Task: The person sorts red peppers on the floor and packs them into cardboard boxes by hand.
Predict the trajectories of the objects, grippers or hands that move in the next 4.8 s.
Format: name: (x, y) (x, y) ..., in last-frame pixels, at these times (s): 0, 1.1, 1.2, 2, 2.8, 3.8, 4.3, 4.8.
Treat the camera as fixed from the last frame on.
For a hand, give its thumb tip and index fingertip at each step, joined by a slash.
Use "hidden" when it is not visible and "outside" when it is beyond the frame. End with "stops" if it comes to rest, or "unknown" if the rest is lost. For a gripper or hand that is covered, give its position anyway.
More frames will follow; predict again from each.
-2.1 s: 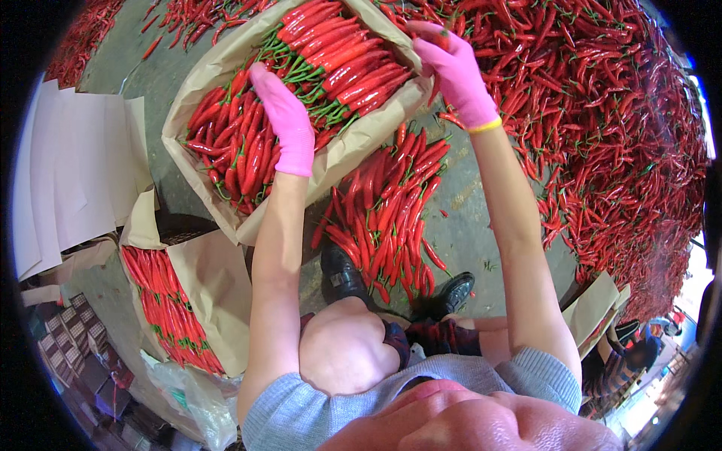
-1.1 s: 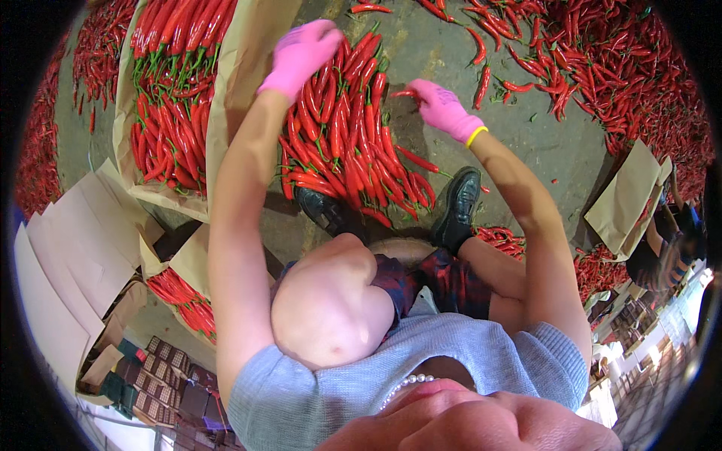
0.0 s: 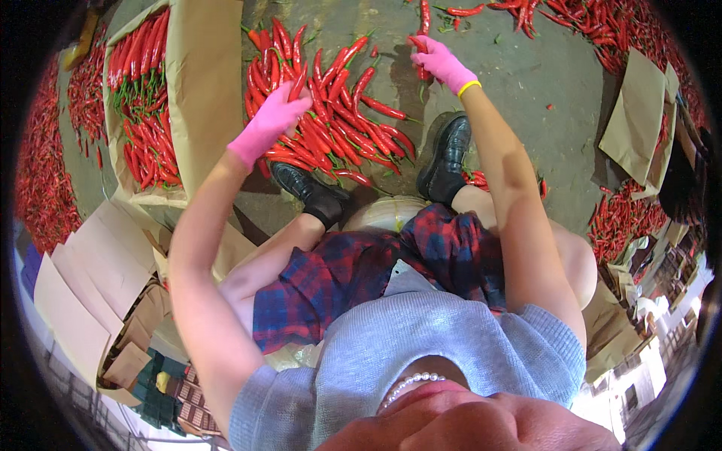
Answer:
bunch of red peppers: (422, 59) (387, 105) (388, 102) (342, 35) (391, 132) (373, 134) (370, 136) (392, 117)
left hand: (307, 101)/(309, 100) (330, 83)/(319, 77) (333, 82)/(321, 77) (294, 95)/(291, 76) (329, 82)/(313, 71) (381, 131)/(379, 118) (373, 141)/(369, 130) (387, 113)/(352, 89)
right hand: (411, 56)/(407, 41) (400, 118)/(399, 106) (403, 114)/(402, 102) (354, 47)/(354, 39) (408, 131)/(390, 119) (384, 138)/(376, 119) (380, 149)/(372, 141) (386, 122)/(382, 103)

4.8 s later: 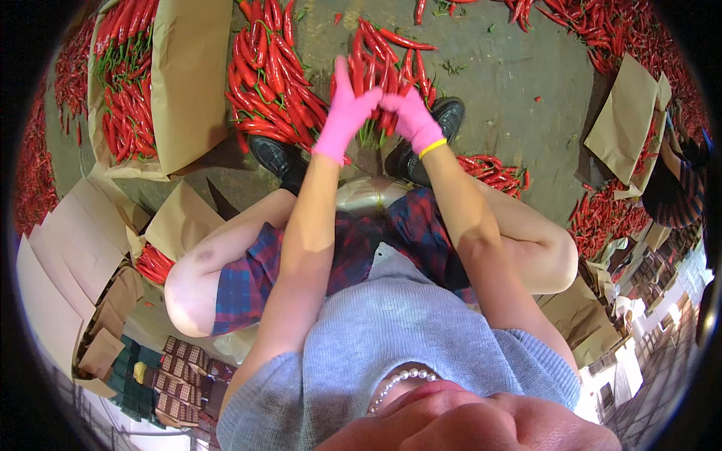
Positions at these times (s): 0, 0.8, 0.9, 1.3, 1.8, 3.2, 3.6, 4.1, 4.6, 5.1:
bunch of red peppers: (378, 92) (347, 112) (385, 111) (385, 130) (353, 64) (367, 52) (377, 88) (395, 62) (410, 109) (362, 101)
left hand: (373, 87)/(339, 63) (351, 112)/(351, 98) (379, 108)/(379, 94) (380, 125)/(371, 108) (353, 67)/(343, 59) (365, 51)/(368, 45) (366, 84)/(376, 77) (384, 50)/(394, 47) (399, 92)/(405, 89) (347, 97)/(364, 90)
right hand: (372, 97)/(369, 78) (354, 125)/(354, 105) (379, 121)/(380, 103) (378, 136)/(373, 118) (361, 77)/(364, 63) (374, 56)/(377, 36) (377, 91)/(387, 70) (402, 64)/(400, 56) (406, 106)/(412, 92) (367, 108)/(366, 95)

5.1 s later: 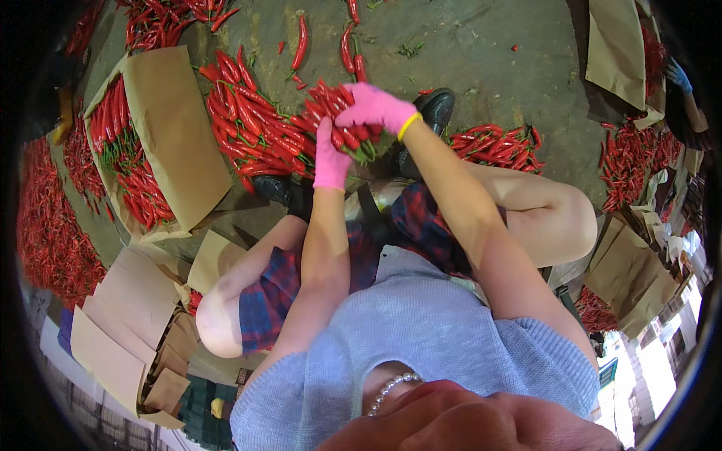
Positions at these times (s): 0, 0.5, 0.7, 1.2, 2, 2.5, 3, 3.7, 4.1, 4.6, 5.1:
bunch of red peppers: (337, 116) (354, 78) (346, 56) (387, 95) (310, 57) (345, 10) (403, 52) (362, 48) (361, 97) (371, 144) (372, 159)
left hand: (323, 118)/(339, 104) (338, 72)/(355, 58) (341, 48)/(343, 42) (398, 86)/(389, 74) (297, 51)/(306, 45) (335, 4)/outside (394, 45)/(397, 39) (349, 43)/(358, 36) (349, 81)/(368, 85) (361, 127)/(388, 135) (364, 140)/(390, 146)
right hand: (341, 122)/(339, 110) (354, 77)/(353, 75) (346, 58)/(341, 48) (390, 95)/(382, 84) (307, 59)/(305, 43) (341, 5)/outside (399, 48)/(384, 38) (372, 42)/(363, 29) (355, 84)/(349, 89) (361, 124)/(359, 140) (361, 137)/(355, 158)

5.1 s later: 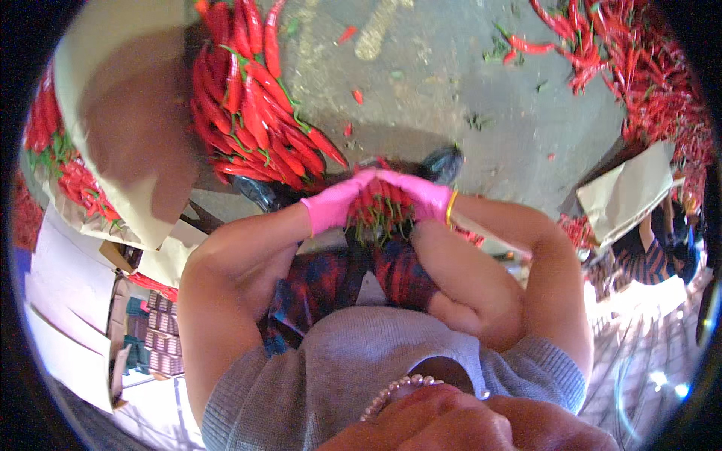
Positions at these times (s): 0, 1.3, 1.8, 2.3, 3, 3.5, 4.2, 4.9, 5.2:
bunch of red peppers: (380, 201) (99, 138) (93, 149) (96, 146) (90, 165) (93, 153) (91, 155) (85, 144) (77, 163)
left hand: (380, 173)/(401, 191) (94, 166)/(97, 137) (98, 197)/(83, 155) (101, 192)/(95, 149) (98, 235)/(92, 208) (100, 195)/(95, 198) (127, 183)/(120, 175) (101, 174)/(93, 178) (89, 178)/(75, 183)
right hand: (381, 174)/(362, 187) (80, 184)/(86, 178) (83, 171)/(75, 189) (73, 179)/(69, 169) (66, 177)/(60, 182) (72, 149)/(65, 164) (58, 147)/(45, 154) (71, 145)/(60, 128) (59, 194)/(45, 194)

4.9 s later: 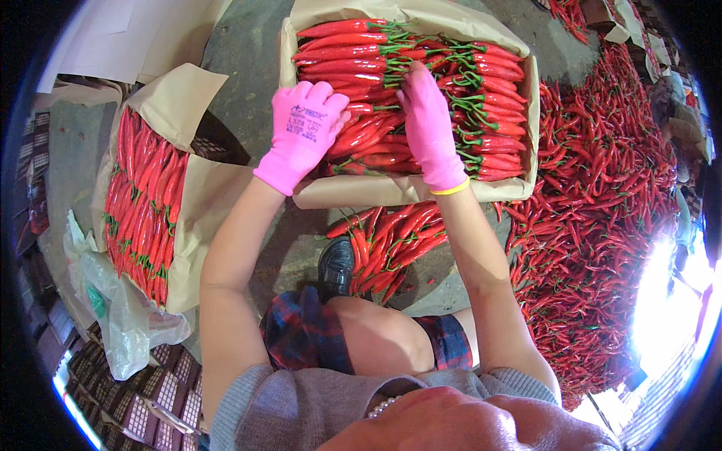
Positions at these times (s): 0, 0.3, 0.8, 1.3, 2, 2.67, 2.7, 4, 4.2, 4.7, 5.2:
bunch of red peppers: hidden hidden hidden hidden (457, 206) (453, 196) (451, 196) (483, 201) (457, 222) (446, 248) (422, 229)
left hand: (345, 117)/(343, 105) (357, 108)/(349, 76) (369, 116)/(364, 62) (408, 240)/(420, 211) (462, 190)/(471, 191) (446, 210)/(439, 199) (445, 210)/(442, 199) (472, 216)/(470, 204) (447, 240)/(450, 226) (433, 265)/(439, 256) (429, 233)/(435, 223)
right hand: (401, 88)/(413, 62) (374, 65)/(381, 31) (361, 45)/(370, 16) (466, 231)/(480, 215) (463, 232)/(469, 230) (480, 289)/(478, 283) (471, 296)/(469, 292) (450, 260)/(458, 257) (452, 262)/(463, 257) (459, 278)/(466, 271) (439, 275)/(439, 272)

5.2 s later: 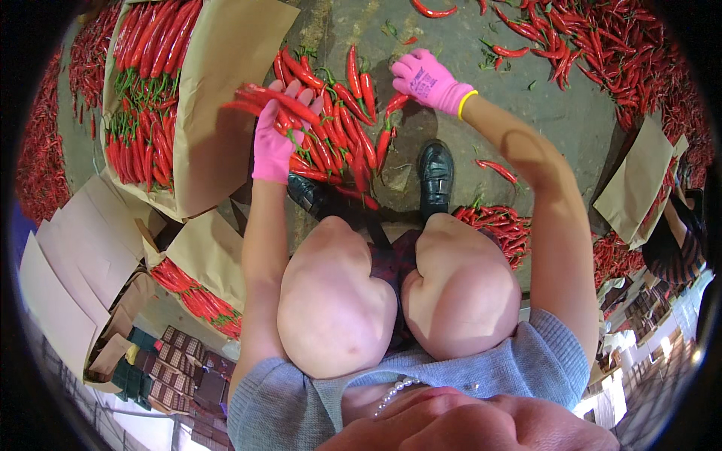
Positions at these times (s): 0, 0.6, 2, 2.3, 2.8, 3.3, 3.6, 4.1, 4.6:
bunch of red peppers: (274, 104) (265, 111) (322, 60) (349, 83) (395, 111) (399, 61) (427, 39) (383, 160) (417, 128)
left hand: (276, 99)/(285, 81) (283, 104)/(285, 93) (326, 55)/(327, 48) (347, 83)/(346, 71) (397, 115)/(401, 101) (402, 58)/(392, 50) (431, 36)/(434, 14) (387, 159)/(388, 147) (419, 130)/(412, 117)
right hand: (401, 88)/(396, 86) (405, 106)/(397, 101) (334, 62)/(331, 52) (358, 85)/(350, 72) (407, 124)/(398, 107) (399, 64)/(394, 50) (424, 44)/(423, 27) (393, 159)/(376, 148) (424, 134)/(417, 110)

